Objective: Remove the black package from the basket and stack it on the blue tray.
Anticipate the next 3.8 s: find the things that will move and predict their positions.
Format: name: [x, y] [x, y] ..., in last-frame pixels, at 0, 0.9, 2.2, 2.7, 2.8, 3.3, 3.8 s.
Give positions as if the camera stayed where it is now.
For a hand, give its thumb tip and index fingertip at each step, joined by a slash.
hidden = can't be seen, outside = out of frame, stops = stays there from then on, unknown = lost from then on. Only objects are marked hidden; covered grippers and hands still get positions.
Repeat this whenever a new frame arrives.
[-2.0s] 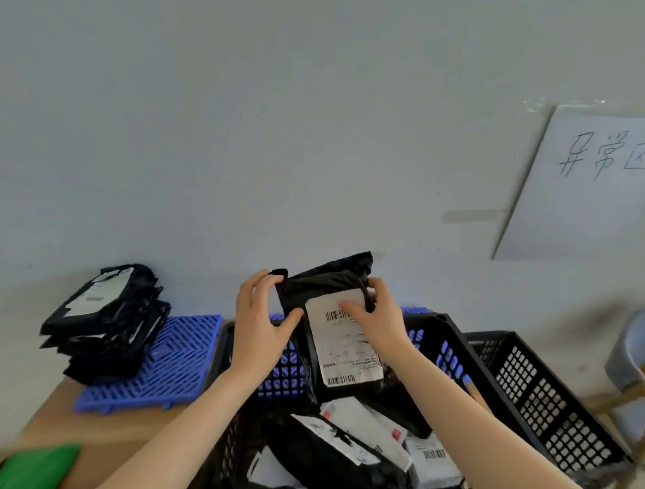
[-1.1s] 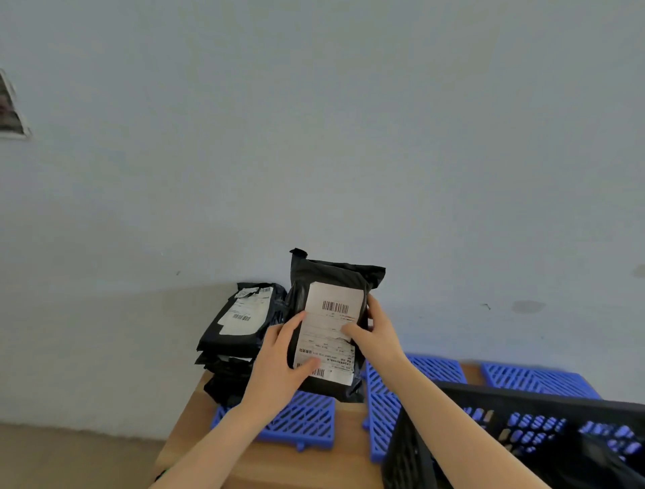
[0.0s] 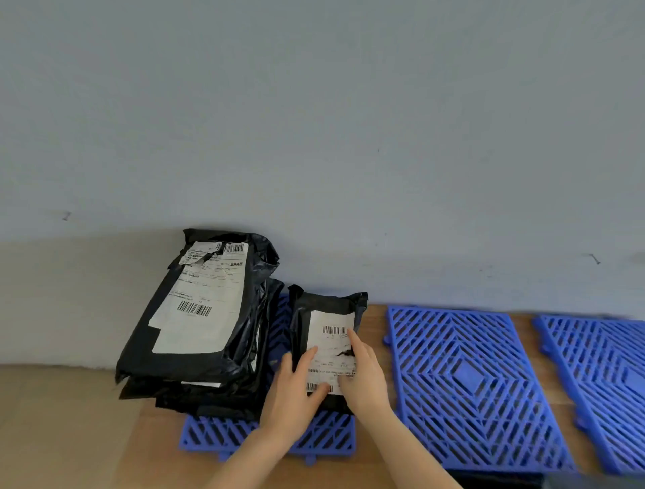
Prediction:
black package with white label: [326, 348] [331, 347] [348, 361] [348, 361] [348, 361] [348, 361] hidden
left hand: [326, 377]/[313, 340] [356, 367]/[343, 330] outside outside outside unknown
right hand: [346, 377]/[350, 327] [395, 343]/[395, 305] outside outside outside unknown

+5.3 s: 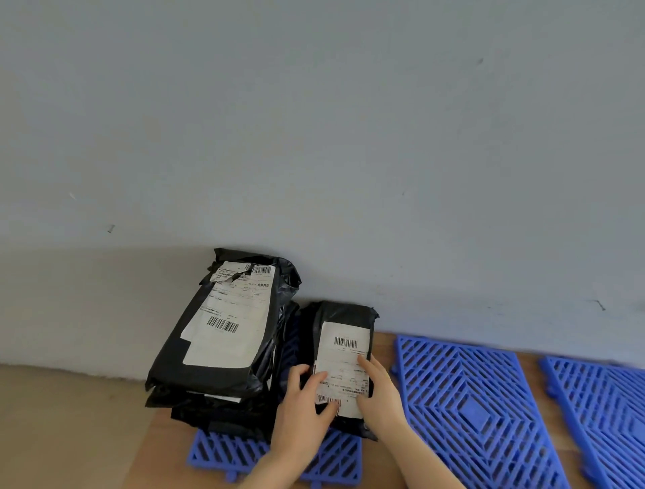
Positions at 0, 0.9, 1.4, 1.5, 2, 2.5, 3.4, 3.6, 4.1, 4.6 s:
black package with white label: [341, 365] [357, 380] [356, 383] [356, 383] [356, 383] [356, 383] [356, 383] [356, 383] hidden hidden
black package with hole in label: outside outside outside outside outside outside outside outside [493, 444] [381, 362]
left hand: [338, 396]/[327, 366] [402, 414]/[404, 387] outside outside outside outside unknown
right hand: [366, 400]/[361, 356] [482, 446]/[461, 396] outside outside outside outside outside outside outside [419, 432]/[432, 372]

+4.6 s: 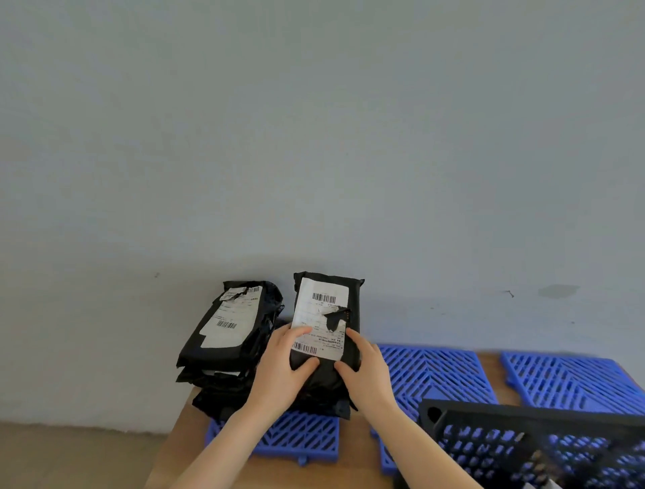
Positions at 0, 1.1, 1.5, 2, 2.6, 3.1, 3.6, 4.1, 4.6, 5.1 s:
black package with hole in label: [324, 331] [312, 336] [332, 331] stops
left hand: [315, 360]/[311, 328] [311, 358]/[305, 332] [352, 360]/[355, 338] [503, 464]/[510, 440] [491, 449]/[489, 423] outside outside outside outside outside
right hand: [339, 360]/[347, 324] [327, 339]/[340, 326] [382, 328]/[387, 310] [547, 444]/[526, 421] [510, 453]/[487, 441] outside outside outside outside outside/[464, 457]

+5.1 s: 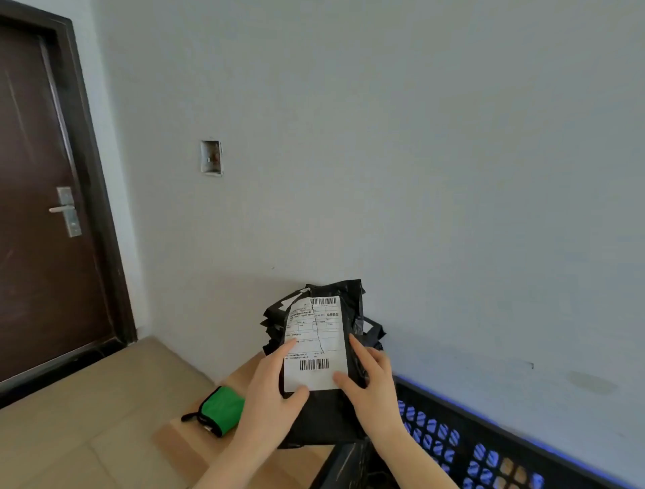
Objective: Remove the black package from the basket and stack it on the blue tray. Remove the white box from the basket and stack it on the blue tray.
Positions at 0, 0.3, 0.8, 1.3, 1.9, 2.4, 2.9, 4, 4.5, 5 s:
black package with slit label: [321, 361] [320, 335] [342, 323] [353, 336] [349, 327] stops
plain white box: outside outside outside outside outside outside outside outside [464, 393] [432, 324]
left hand: [305, 385]/[296, 340] [305, 351]/[302, 314] [330, 325]/[330, 299] [340, 336]/[345, 320] [341, 324]/[345, 310] [391, 366]/[398, 351] outside [419, 486]/[420, 456] [438, 394]/[422, 359] [419, 326]/[417, 301]
right hand: [333, 373]/[349, 333] [329, 346]/[345, 311] [344, 337]/[362, 310] [343, 335]/[362, 325] [353, 319]/[369, 310] [444, 382]/[446, 371] outside outside [505, 429]/[500, 411] [442, 342]/[449, 333]

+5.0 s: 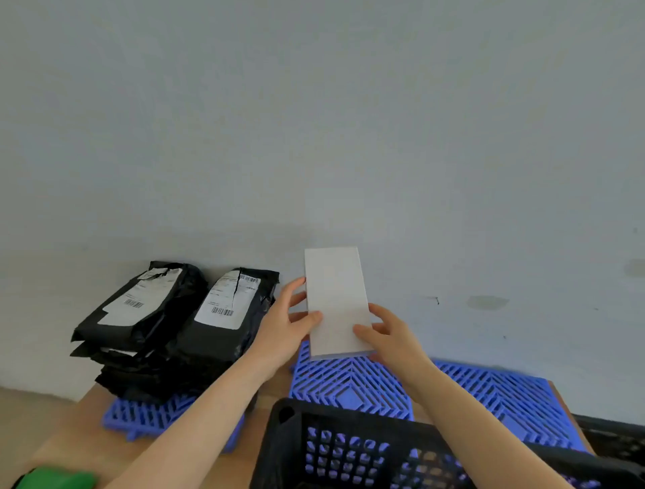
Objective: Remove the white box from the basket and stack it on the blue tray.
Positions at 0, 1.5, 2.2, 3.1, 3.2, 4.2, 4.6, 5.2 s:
plain white box: [337, 301] [334, 373] stops
plain white box: outside outside outside outside outside outside [335, 319] [329, 361]
left hand: [320, 312]/[311, 275] [306, 360]/[309, 347] outside outside outside [354, 446]/[326, 378] [322, 335]/[310, 290] [327, 383]/[316, 349]
right hand: [353, 326]/[359, 305] [342, 353]/[348, 340] outside outside outside [402, 453]/[409, 395] [347, 343]/[367, 309] [337, 383]/[353, 341]

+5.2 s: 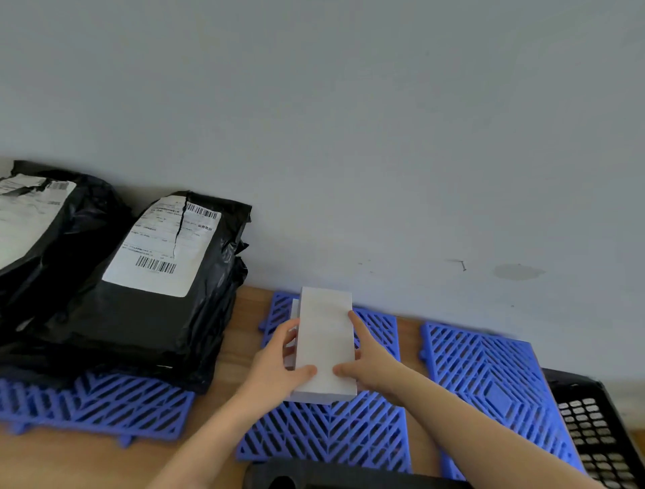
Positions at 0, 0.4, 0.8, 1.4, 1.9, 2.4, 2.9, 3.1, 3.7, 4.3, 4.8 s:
plain white box: [326, 343] [315, 341] [317, 345] [360, 384] stops
plain white box: hidden hidden hidden hidden hidden outside outside hidden hidden hidden [355, 361]
left hand: [317, 367]/[303, 320] [309, 361]/[292, 315] [299, 353]/[283, 312] outside outside outside outside outside outside [400, 397]/[379, 317] [317, 353]/[308, 312]
right hand: [331, 367]/[350, 308] [321, 368]/[338, 310] [341, 331]/[356, 294] outside outside outside outside outside outside [448, 391]/[467, 315] [338, 349]/[351, 314]

